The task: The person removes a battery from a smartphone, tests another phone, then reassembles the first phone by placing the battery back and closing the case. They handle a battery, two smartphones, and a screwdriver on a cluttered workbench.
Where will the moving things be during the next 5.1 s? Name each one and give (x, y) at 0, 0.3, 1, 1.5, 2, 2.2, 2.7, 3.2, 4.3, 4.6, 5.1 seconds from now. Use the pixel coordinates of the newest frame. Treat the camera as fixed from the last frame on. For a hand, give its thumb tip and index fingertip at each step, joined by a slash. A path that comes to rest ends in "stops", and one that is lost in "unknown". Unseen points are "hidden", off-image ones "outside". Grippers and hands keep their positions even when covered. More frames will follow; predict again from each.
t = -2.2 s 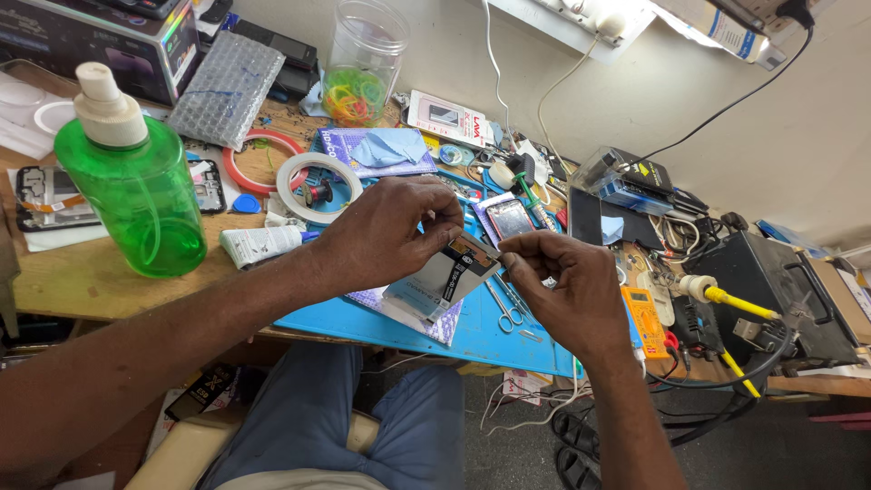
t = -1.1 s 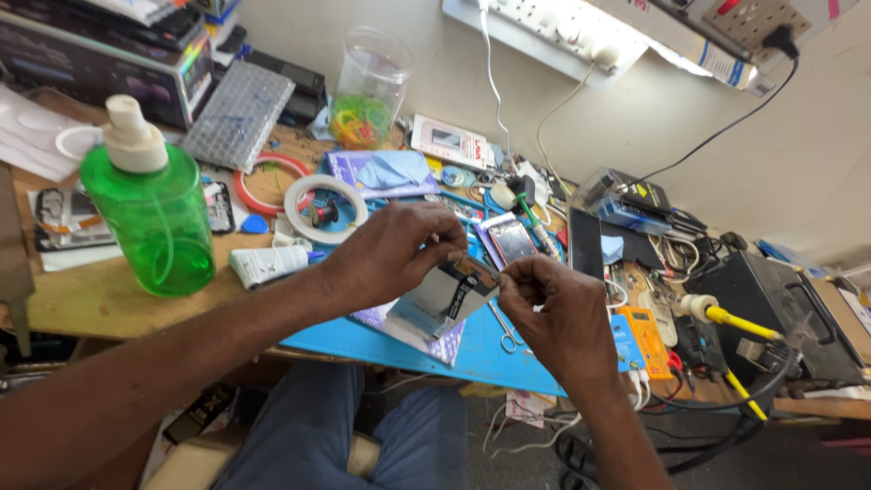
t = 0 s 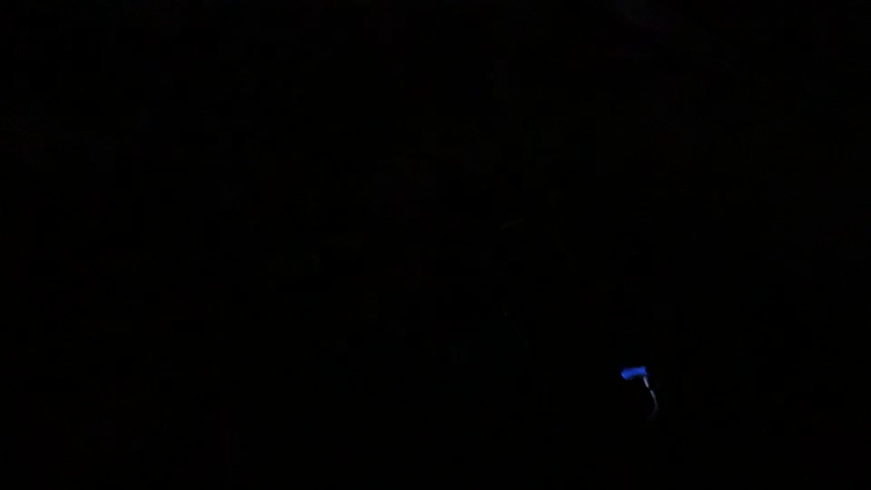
replacement phone screen with silver back and flex cable: (460, 297) (463, 297) (463, 301) (464, 300) (461, 300) (461, 301) (454, 301) (452, 299) (449, 303) stops
left hand: (464, 253)/(460, 243) (466, 249)/(459, 248) (465, 246)/(462, 245) (464, 244)/(461, 248) (466, 257)/(469, 237) (469, 269)/(473, 247) (466, 266)/(475, 254) (460, 265)/(471, 258) (452, 259)/(459, 241) (448, 262)/(444, 233) (448, 273)/(448, 256)
right hand: (509, 282)/(512, 270) (509, 283)/(511, 269) (509, 285)/(512, 274) (509, 283)/(512, 277) (506, 283)/(511, 258) (501, 281)/(505, 260) (501, 278)/(495, 261) (503, 263)/(500, 259) (489, 275)/(488, 268) (490, 284)/(490, 276) (481, 275)/(475, 269)

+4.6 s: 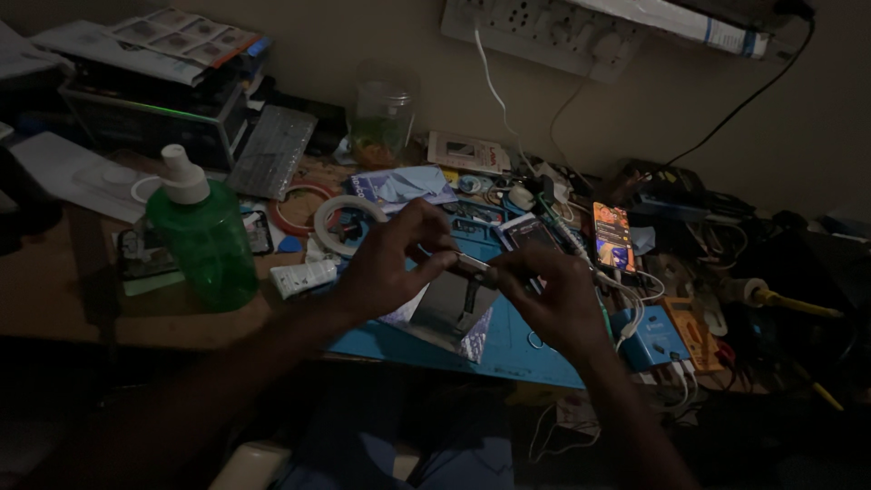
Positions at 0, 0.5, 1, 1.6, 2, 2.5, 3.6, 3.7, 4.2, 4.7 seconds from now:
replacement phone screen with silver back and flex cable: (456, 302) (450, 304) (446, 305) (448, 302) (453, 307) (457, 300) (456, 300) (456, 303) (501, 239) (461, 305)
left hand: (450, 258)/(445, 231) (451, 268)/(450, 252) (454, 272)/(455, 251) (453, 261)/(451, 244) (472, 259)/(467, 259) (453, 259)/(463, 249) (454, 261)/(461, 259) (466, 268)/(461, 262) (420, 269)/(459, 274) (446, 341)/(447, 316)
right hand: (493, 277)/(494, 270) (483, 268)/(477, 263) (459, 267)/(467, 259) (487, 267)/(488, 266) (504, 279)/(499, 268) (512, 282)/(501, 263) (501, 281)/(495, 268) (486, 275)/(487, 268) (521, 316)/(527, 299) (476, 352)/(483, 318)

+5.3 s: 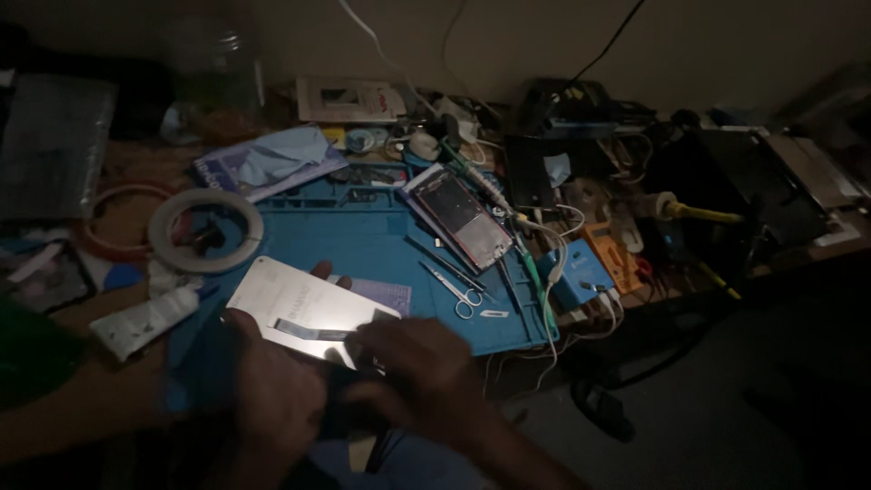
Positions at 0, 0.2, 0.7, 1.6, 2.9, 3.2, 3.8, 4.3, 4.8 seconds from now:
replacement phone screen with silver back and flex cable: (310, 313) (295, 320) (273, 305) (229, 267) (236, 260) stops
red-edged phone body without screen: (460, 219) (460, 219) (460, 219) (443, 226) (352, 331) stops
left hand: (234, 313)/(294, 272) (206, 307)/(269, 263) (196, 295)/(257, 259) (134, 253)/(127, 205) (293, 383)/(285, 267) (273, 391)/(267, 274) (284, 411)/(271, 281) (286, 402)/(262, 287) (245, 369)/(235, 316)
right hand: (374, 362)/(380, 321) (498, 257)/(504, 226) (326, 378)/(345, 278) (473, 269)/(491, 198) (479, 319)/(469, 292) (500, 303)/(497, 285) (502, 346)/(492, 325) (474, 335)/(474, 312) (533, 243)/(541, 239)

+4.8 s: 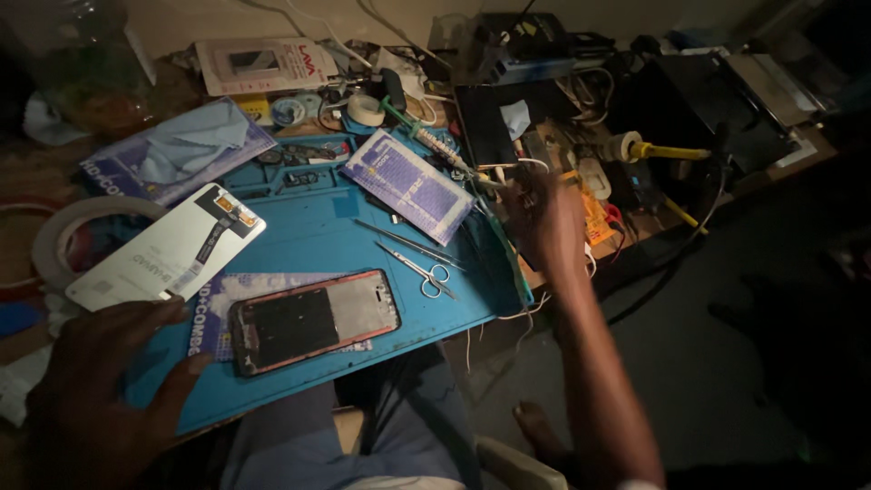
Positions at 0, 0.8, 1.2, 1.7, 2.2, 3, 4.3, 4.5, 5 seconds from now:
working smartphone in clear yellowish case: (485, 127) (520, 130) (429, 315) (446, 310) (425, 315) (396, 296) (441, 309) stops
left hand: (197, 369)/(173, 316) (279, 407)/(286, 325) (380, 276)/(474, 277) (370, 283)/(457, 268) (352, 280)/(441, 263) (324, 255)/(429, 253) (390, 265)/(455, 267) (394, 266)/(459, 276) (398, 269)/(461, 273)
right hand: (503, 192)/(512, 187) (540, 146)/(544, 108) (427, 407)/(496, 317) (473, 382)/(458, 397) (456, 362)/(449, 358) (510, 371)/(519, 344) (513, 272)/(566, 214) (479, 320)/(504, 256) (518, 339)/(500, 287)

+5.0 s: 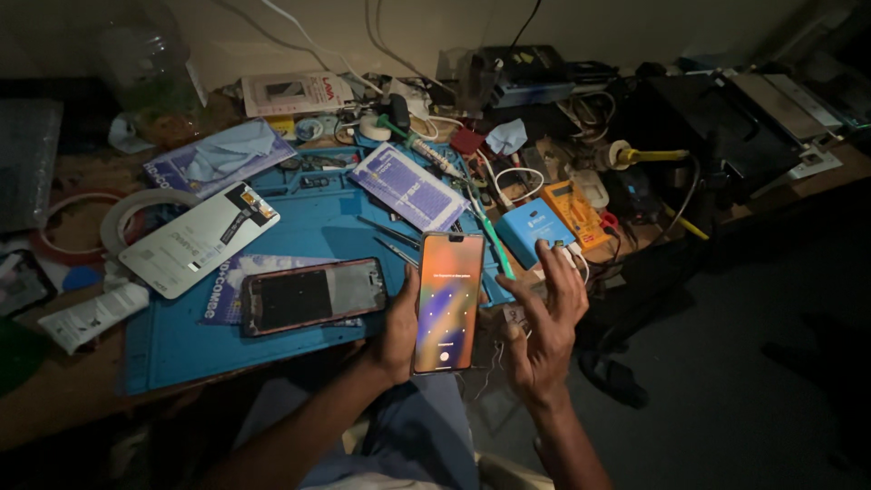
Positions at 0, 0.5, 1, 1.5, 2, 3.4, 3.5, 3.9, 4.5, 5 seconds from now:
working smartphone in clear yellowish case: (448, 302) (450, 307) (460, 320) (448, 305) (449, 306) (451, 313) (454, 312) (456, 311) (484, 303) (796, 261)
left hand: (409, 269)/(468, 277) (408, 266)/(470, 282) (424, 283)/(475, 289) (402, 263)/(476, 285) (401, 272)/(474, 278) (405, 274)/(476, 285) (406, 275)/(477, 285) (410, 276)/(475, 278) (438, 294)/(496, 278) (449, 487)/(487, 452)
right hand: (510, 322)/(498, 282) (487, 363)/(472, 324) (500, 264)/(531, 214) (482, 355)/(523, 289) (485, 329)/(529, 265) (493, 311)/(521, 252) (491, 303)/(512, 249) (485, 302)/(510, 247) (485, 389)/(550, 306) (710, 442)/(813, 399)

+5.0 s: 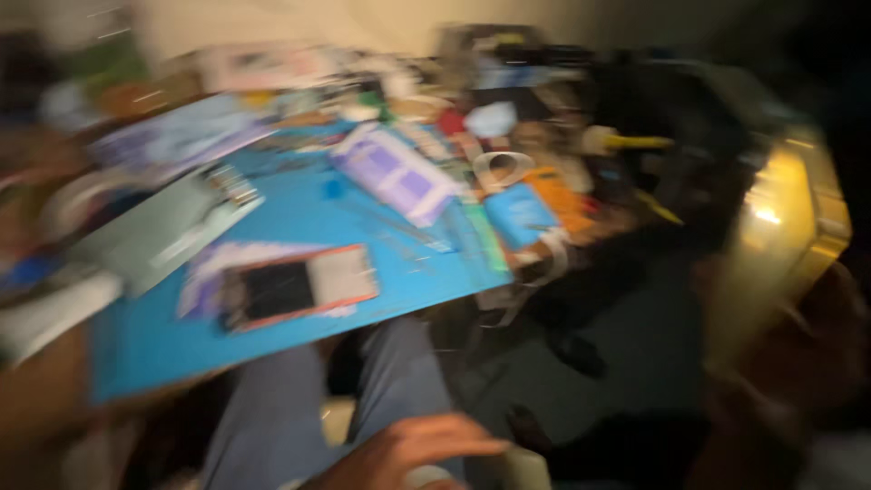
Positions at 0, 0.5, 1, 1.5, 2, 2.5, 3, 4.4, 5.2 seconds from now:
working smartphone in clear yellowish case: (776, 245) (764, 203) hidden hidden hidden hidden hidden hidden hidden
right hand: (695, 420)/(787, 375) outside (521, 265)/(520, 250) (452, 265)/(445, 252) (454, 277)/(444, 251) (428, 265)/(427, 257) (401, 248)/(405, 243) (398, 249)/(399, 249) (397, 249)/(396, 248)

